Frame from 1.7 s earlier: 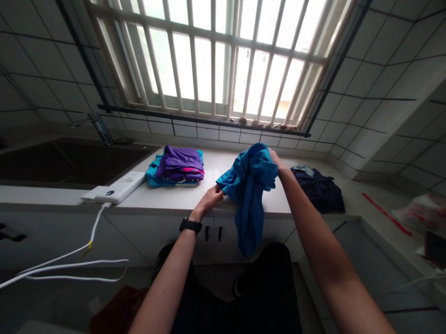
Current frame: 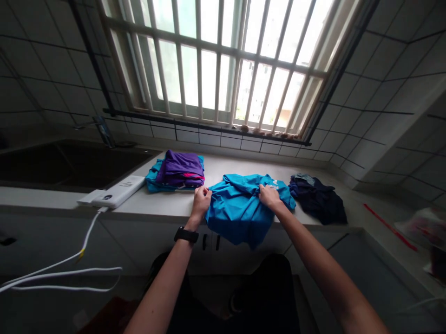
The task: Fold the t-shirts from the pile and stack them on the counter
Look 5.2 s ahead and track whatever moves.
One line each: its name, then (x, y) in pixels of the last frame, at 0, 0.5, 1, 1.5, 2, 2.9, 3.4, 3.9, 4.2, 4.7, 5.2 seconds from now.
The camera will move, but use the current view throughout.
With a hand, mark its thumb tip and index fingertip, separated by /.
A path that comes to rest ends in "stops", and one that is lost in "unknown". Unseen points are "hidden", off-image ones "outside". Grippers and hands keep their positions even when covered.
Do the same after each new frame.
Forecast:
blue t-shirt: (244, 206) (247, 201) (249, 199) (248, 204) (212, 189) (253, 228) (233, 216) (230, 229) (230, 224) (242, 221) (230, 211)
left hand: (210, 190)/(207, 194) (227, 202)/(222, 195) (227, 197)/(225, 189) (239, 179)/(240, 179) (182, 109)/(180, 109) (251, 162)/(242, 162) (224, 154)/(212, 157) (215, 171)/(211, 169) (212, 179)/(215, 179) (217, 174)/(217, 172) (218, 157)/(219, 141)
right hand: (258, 195)/(258, 190) (265, 147)/(269, 154) (287, 132)/(275, 136) (269, 134)/(272, 135) (269, 155)/(268, 169) (248, 156)/(242, 150) (269, 168)/(270, 172) (256, 186)/(260, 192) (268, 161)/(273, 168) (273, 174)/(271, 161) (273, 181)/(266, 181)

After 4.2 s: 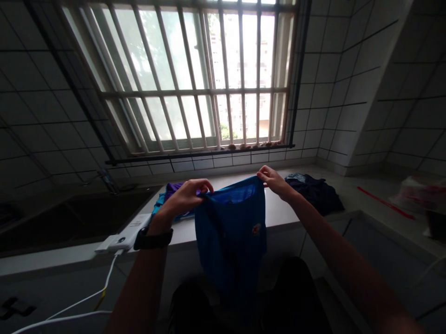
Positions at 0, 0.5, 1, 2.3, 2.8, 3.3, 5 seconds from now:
blue t-shirt: (233, 235) (244, 230) (234, 224) (239, 231) (237, 222) (238, 231) (236, 225)
left hand: (209, 199)/(211, 199) (213, 194)/(213, 192) (212, 179)/(210, 164) unknown
right hand: (252, 173)/(259, 177) (260, 182)/(255, 172) (265, 187)/(260, 188) (266, 198)/(265, 197) (262, 185)/(260, 175) (253, 196)/(248, 194) (266, 195)/(265, 191)

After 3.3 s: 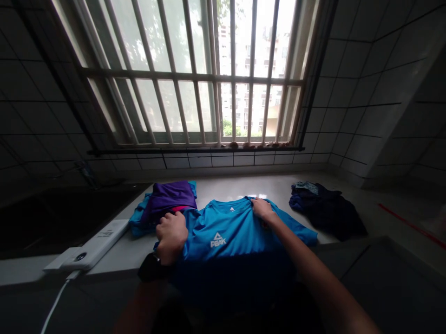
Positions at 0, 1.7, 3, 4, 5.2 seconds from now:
blue t-shirt: (233, 249) (232, 239) (243, 235) stops
left hand: (180, 226)/(181, 221) (184, 192)/(187, 195) (220, 214)/(221, 207) stops
right hand: (255, 205)/(248, 202) (269, 204)/(268, 199) (287, 196)/(287, 195) (282, 210)/(279, 206) (289, 204)/(288, 199)

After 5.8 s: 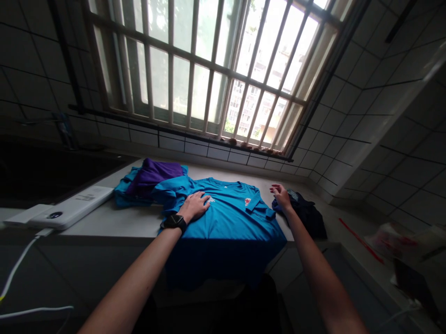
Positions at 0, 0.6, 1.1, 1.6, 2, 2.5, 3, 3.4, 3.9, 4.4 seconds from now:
left hand: (208, 202)/(210, 197) (208, 203)/(209, 197) (208, 203)/(210, 197) (209, 203)/(210, 197) (209, 203)/(210, 198) (208, 203)/(210, 198) (209, 203)/(210, 198) (208, 203)/(210, 198) (208, 203)/(209, 198) (175, 186)/(172, 178)
right hand: (270, 189)/(267, 187) (262, 196)/(258, 196) (262, 196)/(265, 192) (262, 202)/(264, 202) (268, 199)/(263, 203) (259, 201)/(256, 192) (254, 202)/(253, 197) (253, 200)/(257, 195) (256, 200)/(262, 197) (256, 200)/(261, 198)

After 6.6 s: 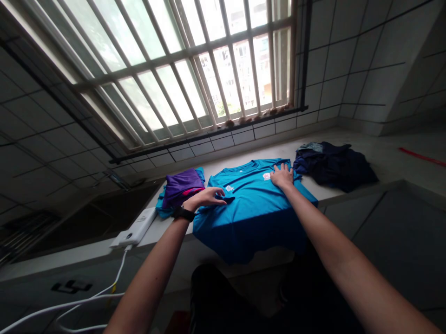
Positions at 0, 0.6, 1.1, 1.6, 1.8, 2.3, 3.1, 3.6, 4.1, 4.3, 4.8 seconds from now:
blue t-shirt: (251, 204) (250, 204) (249, 204) (249, 205) (248, 206) (249, 207) (248, 203) (249, 202) (245, 193) stops
left hand: (224, 202)/(223, 199) (218, 187)/(213, 189) (205, 182)/(208, 183) (212, 186)/(208, 181) (212, 188)/(211, 182) (213, 173)/(212, 172) (219, 194)/(216, 192) (228, 190)/(225, 188) (215, 170)/(216, 170) (204, 169)/(203, 170) (214, 204)/(213, 198)
right hand: (272, 171)/(274, 167) (272, 171)/(275, 166) (272, 170)/(275, 165) (273, 164)/(275, 165) (274, 162)/(278, 155) (265, 163)/(263, 161) (274, 170)/(271, 173) (275, 181)/(270, 184) (264, 158)/(262, 163) (276, 157)/(277, 164) (294, 190)/(287, 183)

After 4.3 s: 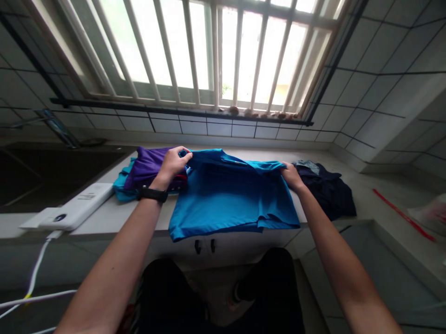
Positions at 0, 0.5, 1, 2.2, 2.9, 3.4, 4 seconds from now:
blue t-shirt: (233, 193) (237, 199) (236, 198) (236, 201) (238, 183) stops
left hand: (193, 155)/(191, 156) (196, 201)/(197, 193) (200, 224)/(203, 222) (199, 233)/(203, 229) (212, 186)/(217, 183) (204, 197)/(209, 194) (200, 198)/(204, 191)
right hand: (275, 166)/(273, 173) (285, 206)/(280, 196) (298, 216)/(291, 213) (287, 228)/(280, 224) (272, 187)/(262, 181) (286, 195)/(276, 189) (288, 192)/(285, 184)

